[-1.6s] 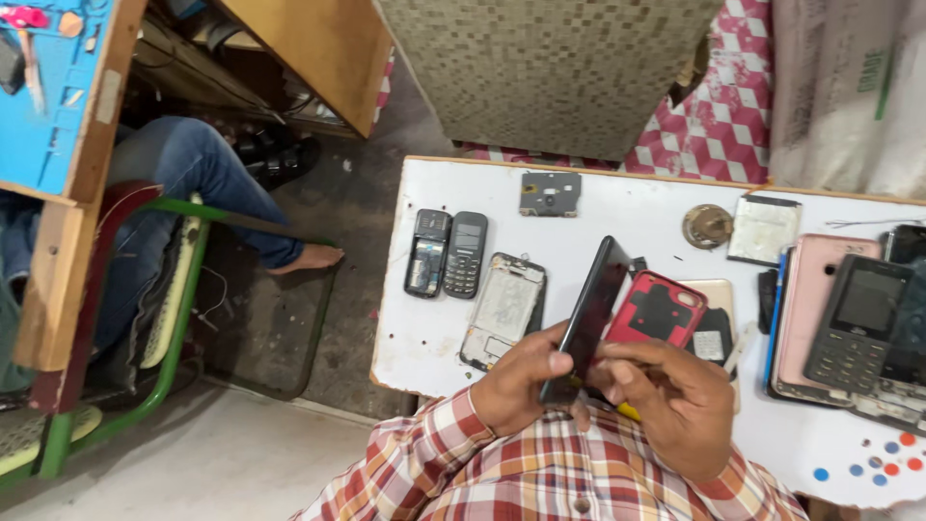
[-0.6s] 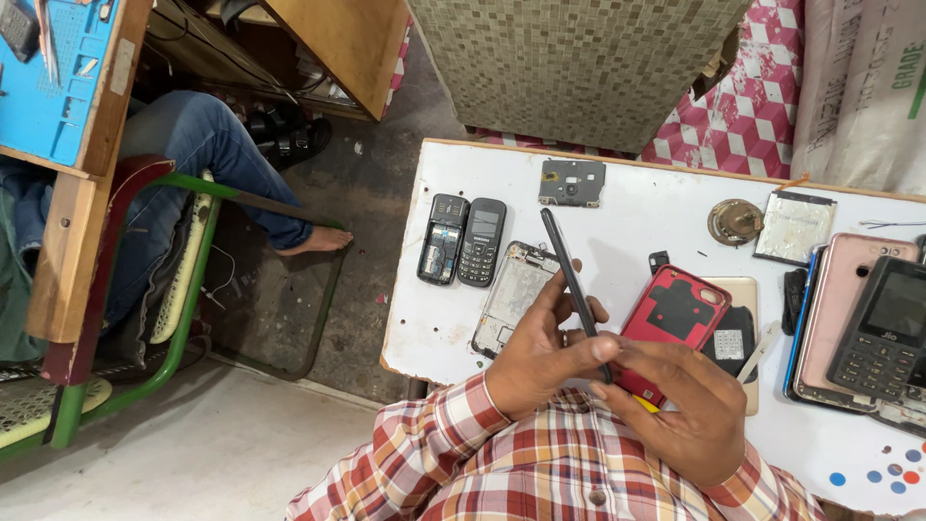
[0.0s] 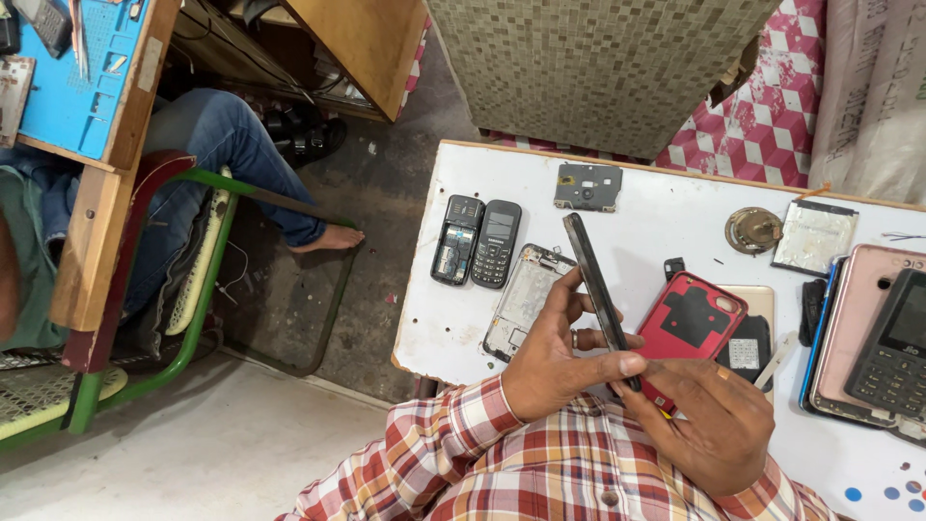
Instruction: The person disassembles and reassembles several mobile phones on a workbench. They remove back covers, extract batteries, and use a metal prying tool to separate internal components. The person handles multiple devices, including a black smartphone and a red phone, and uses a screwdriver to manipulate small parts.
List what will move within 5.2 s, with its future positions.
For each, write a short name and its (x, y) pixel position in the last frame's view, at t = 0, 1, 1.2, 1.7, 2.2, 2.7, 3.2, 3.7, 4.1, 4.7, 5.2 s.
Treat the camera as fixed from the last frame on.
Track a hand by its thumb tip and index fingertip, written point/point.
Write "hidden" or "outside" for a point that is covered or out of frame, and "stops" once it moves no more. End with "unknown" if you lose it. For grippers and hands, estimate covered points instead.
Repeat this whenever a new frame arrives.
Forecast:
black smartphone body without screen: (600, 298) (615, 291) (620, 296) outside outside outside outside outside outside outside outside
black Jio keypad phone: (894, 343) (894, 343) (894, 343) (894, 343) (894, 343) (905, 340) (884, 346) (864, 341) (864, 341) (896, 332) (892, 340)
pink smartphone: (857, 324) (857, 324) (857, 324) (857, 324) (857, 324) (857, 324) (824, 329) (804, 329) (804, 329) (871, 320) (852, 334)
left hand: (632, 360)/(587, 264) (540, 264)/(547, 255) (544, 265)/(546, 255) (533, 278)/(533, 248) (493, 270)/(491, 248) (500, 288)/(493, 264) (519, 302)/(512, 278) (527, 305)/(522, 281) (534, 308)/(528, 283) (544, 315)/(537, 289) (545, 316)/(540, 289)
right hand: (625, 385)/(644, 366) (663, 369)/(655, 349) (657, 370)/(651, 352) outside outside (850, 375)/outside (856, 378)/outside outside outside (847, 337)/(922, 311) outside

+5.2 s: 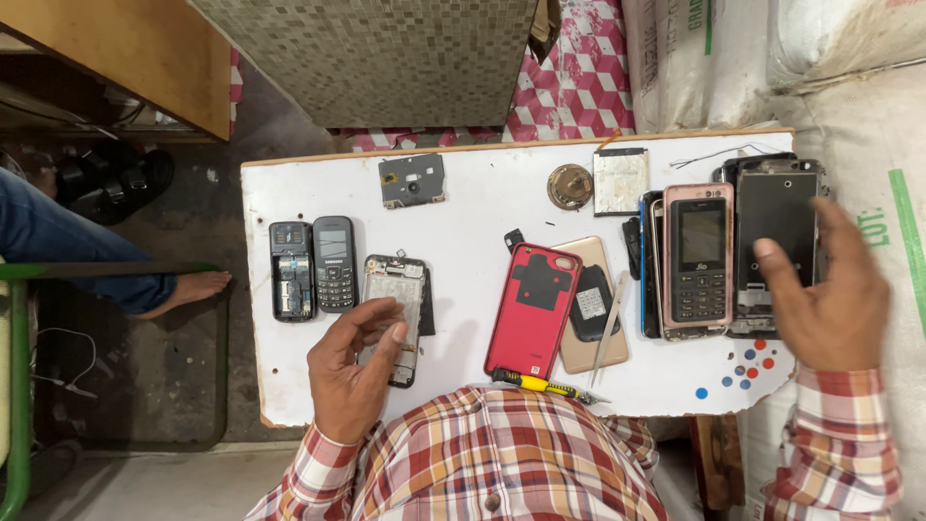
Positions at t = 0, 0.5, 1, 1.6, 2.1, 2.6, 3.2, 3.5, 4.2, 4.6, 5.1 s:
black smartphone body without screen: (776, 239) (751, 240) stops
black Jio keypad phone: (699, 260) (699, 260) (681, 265) (568, 327) (475, 336) (467, 341) (477, 345) (486, 355) (376, 343) (394, 353) (410, 357)
red phone back cover: (532, 313) (532, 313) (532, 313) (532, 313) (532, 313) (532, 313) (532, 313) (532, 313) (530, 321) (532, 326) (754, 269)
left hand: (401, 330)/(392, 303) (405, 329)/(393, 300) (414, 335)/(404, 305) (471, 357)/(467, 301) (441, 338)/(465, 319) (421, 336)/(451, 343) (425, 352)/(455, 322) (467, 402)/(430, 279) (372, 327)/(378, 264) (407, 337)/(408, 282) (418, 334)/(431, 318)
right hand: (767, 251)/(824, 212) (734, 262)/(791, 227) (660, 303)/(710, 253) (611, 329)/(569, 300) (524, 354)/(495, 313) (509, 387)/(484, 320) (525, 395)/(489, 318) (549, 386)/(494, 324) (529, 320)/(537, 285) (565, 291)/(580, 241) (729, 209)/(733, 193)

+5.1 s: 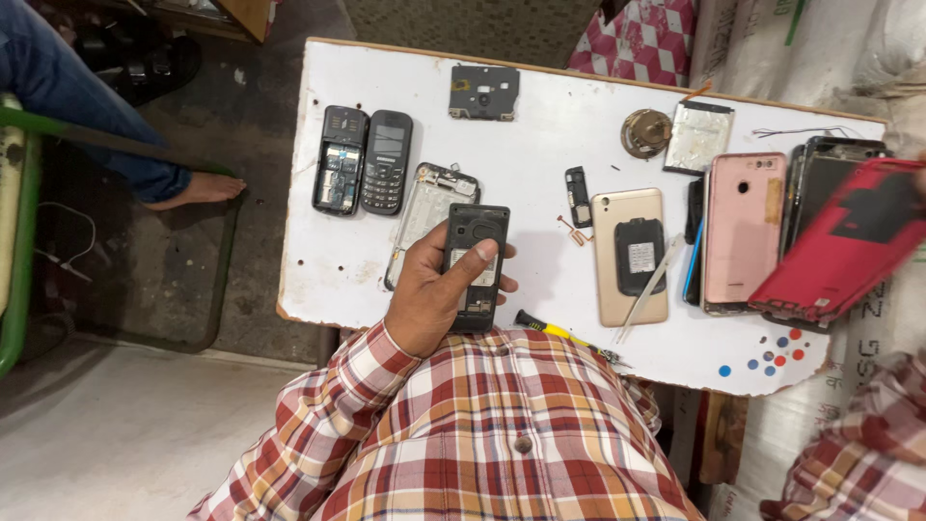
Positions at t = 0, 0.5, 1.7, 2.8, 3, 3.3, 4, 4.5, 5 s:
black Jio keypad phone: (473, 268) (467, 262) (524, 243) (533, 271) stops
red phone back cover: (846, 242) (774, 234) stops
small black back cover with white label: (639, 256) (639, 256) (798, 226) stops
gold smartphone with white front: (629, 258) (629, 258) (629, 258) (609, 279) (583, 265) (577, 255) (632, 199) (640, 203) (660, 211)
flat metal pry tool: (648, 288) (648, 288) (648, 288) (648, 288) (648, 288) (648, 288) (669, 282) (652, 282) (642, 325)
left hand: (486, 246)/(497, 235) (488, 251)/(455, 181) (537, 294)/(531, 236) (559, 307)/(551, 248) (561, 288)/(550, 218) (542, 232)/(547, 191) (592, 166)/(592, 126) (592, 177)/(593, 127) (611, 241)/(610, 134)
right hand: (833, 178)/(839, 162) (676, 252)/(707, 218) (800, 234)/(844, 217) (612, 290)/(627, 255) (590, 303)/(593, 268) (617, 325)/(636, 295) (676, 363)/(701, 332) (689, 342)/(703, 329) (692, 368)/(706, 374)

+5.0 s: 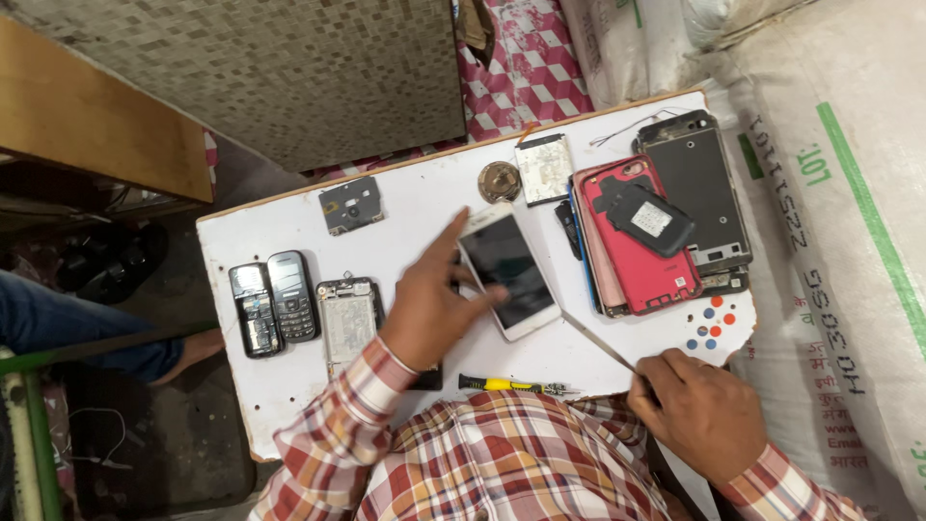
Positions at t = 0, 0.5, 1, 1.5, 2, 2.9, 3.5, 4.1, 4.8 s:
gold smartphone with white front: (506, 272) (533, 268) (537, 267) (522, 291) (522, 291) (522, 291) (522, 291) (522, 291) (542, 274)
flat metal pry tool: (598, 342) (619, 343) (623, 343) (622, 347) (633, 350) (645, 325) (667, 320) (675, 320) (684, 321)
small black speaker module: (449, 268) (449, 268) (449, 268) (449, 268) (449, 268) (462, 276) (493, 178) stops
left hand: (502, 297)/(463, 208) (532, 342)/(507, 248) (545, 342)/(518, 252) (523, 335)/(493, 266) (446, 332)/(408, 287) (459, 291)/(450, 275) (489, 175)/(485, 164) (507, 257)/(497, 219) (549, 343)/(530, 248)
right hand: (637, 378)/(651, 379) (647, 372)/(666, 368) (654, 372)/(669, 363) (668, 366)/(679, 356) (666, 364)/(679, 358) (686, 355)/(686, 333) (675, 344)/(685, 318) (672, 351)/(679, 336) (685, 331)/(697, 311)

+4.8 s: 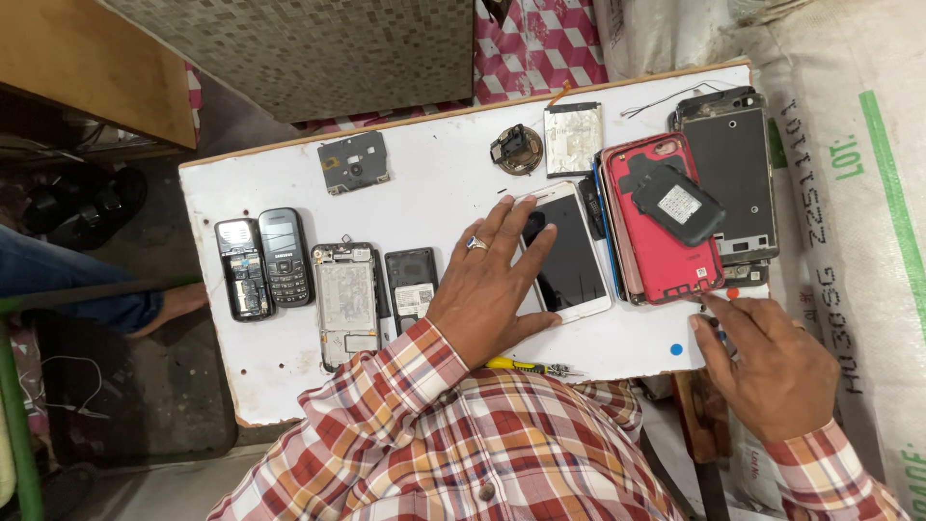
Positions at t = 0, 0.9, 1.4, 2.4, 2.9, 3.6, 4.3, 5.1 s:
flat metal pry tool: (709, 316) (722, 333) (800, 148) (557, 236) (440, 279) (430, 273) (427, 241) hidden
silver phone midframe: (347, 305) (347, 305) (347, 305) (347, 305) (336, 315) (309, 377) (445, 294) (773, 196)
left hand: (559, 326)/(549, 226) (567, 339)/(558, 213) (569, 340)/(560, 212) (314, 311)/(286, 282) (373, 367)/(337, 333) (340, 431)/(312, 390) (457, 388)/(424, 323) (398, 349)/(370, 314)
right hand: (700, 325)/(715, 305) (734, 342)/(745, 330) (776, 202)/(792, 179) (644, 280)/(656, 251) (462, 338)/(465, 304) (458, 308)/(459, 299) (479, 339)/(480, 315) (786, 209)/(781, 202)

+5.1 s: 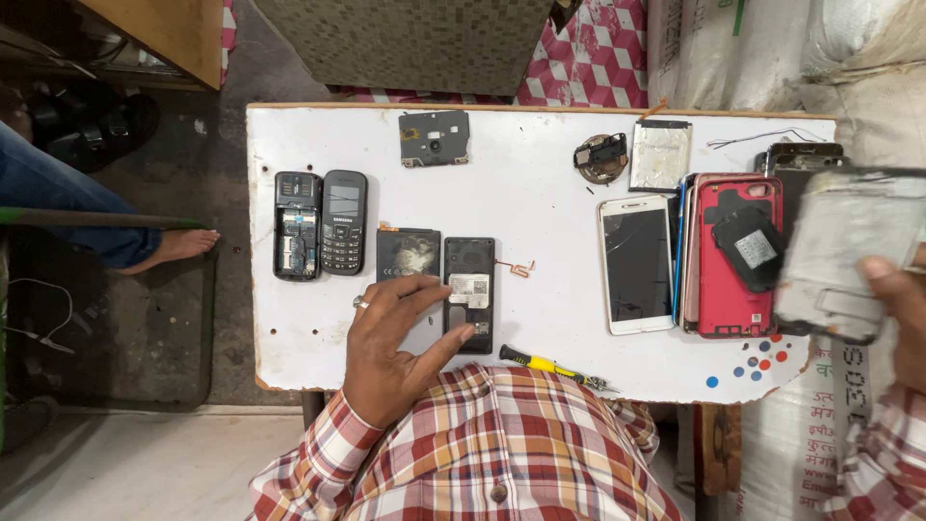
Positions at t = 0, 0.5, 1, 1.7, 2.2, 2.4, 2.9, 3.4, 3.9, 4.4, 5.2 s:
black Jio keypad phone: (469, 292) (469, 292) (469, 292) (469, 292) (469, 292) (469, 292) (469, 292) (472, 301) (448, 330) (448, 339) (437, 322)
small black back cover with white label: (752, 247) (757, 257) (750, 285) (562, 272) (562, 272) (562, 272) (565, 268) (549, 286) (545, 292) (477, 343) (455, 337)
flat metal pry tool: hidden hidden (877, 204) (621, 290) (592, 278) (556, 242) (568, 230) (596, 236) (568, 257) stops
silver phone midframe: (846, 253) (881, 251) (824, 234) (778, 274) (778, 274) (778, 274) (778, 274) (778, 274) (778, 274) hidden hidden
left hand: (467, 332)/(445, 292) (724, 271)/(770, 221) (730, 312)/(788, 247) (491, 282)/(482, 234) (420, 306)/(407, 268) (431, 308)/(413, 276) (432, 324)/(411, 303) (499, 326)/(451, 244) (478, 326)/(434, 290) (412, 262)/(449, 257) (395, 257)/(454, 257)
right hand: (854, 268)/(846, 261) (917, 262)/(904, 267) (858, 242)/(865, 244) (623, 350)/(635, 324) (591, 333)/(605, 308) (540, 323)/(569, 280) (546, 296)/(576, 264) (557, 304)/(593, 271) (546, 313)/(576, 299) (500, 379)/(491, 355) (455, 376)/(467, 334)

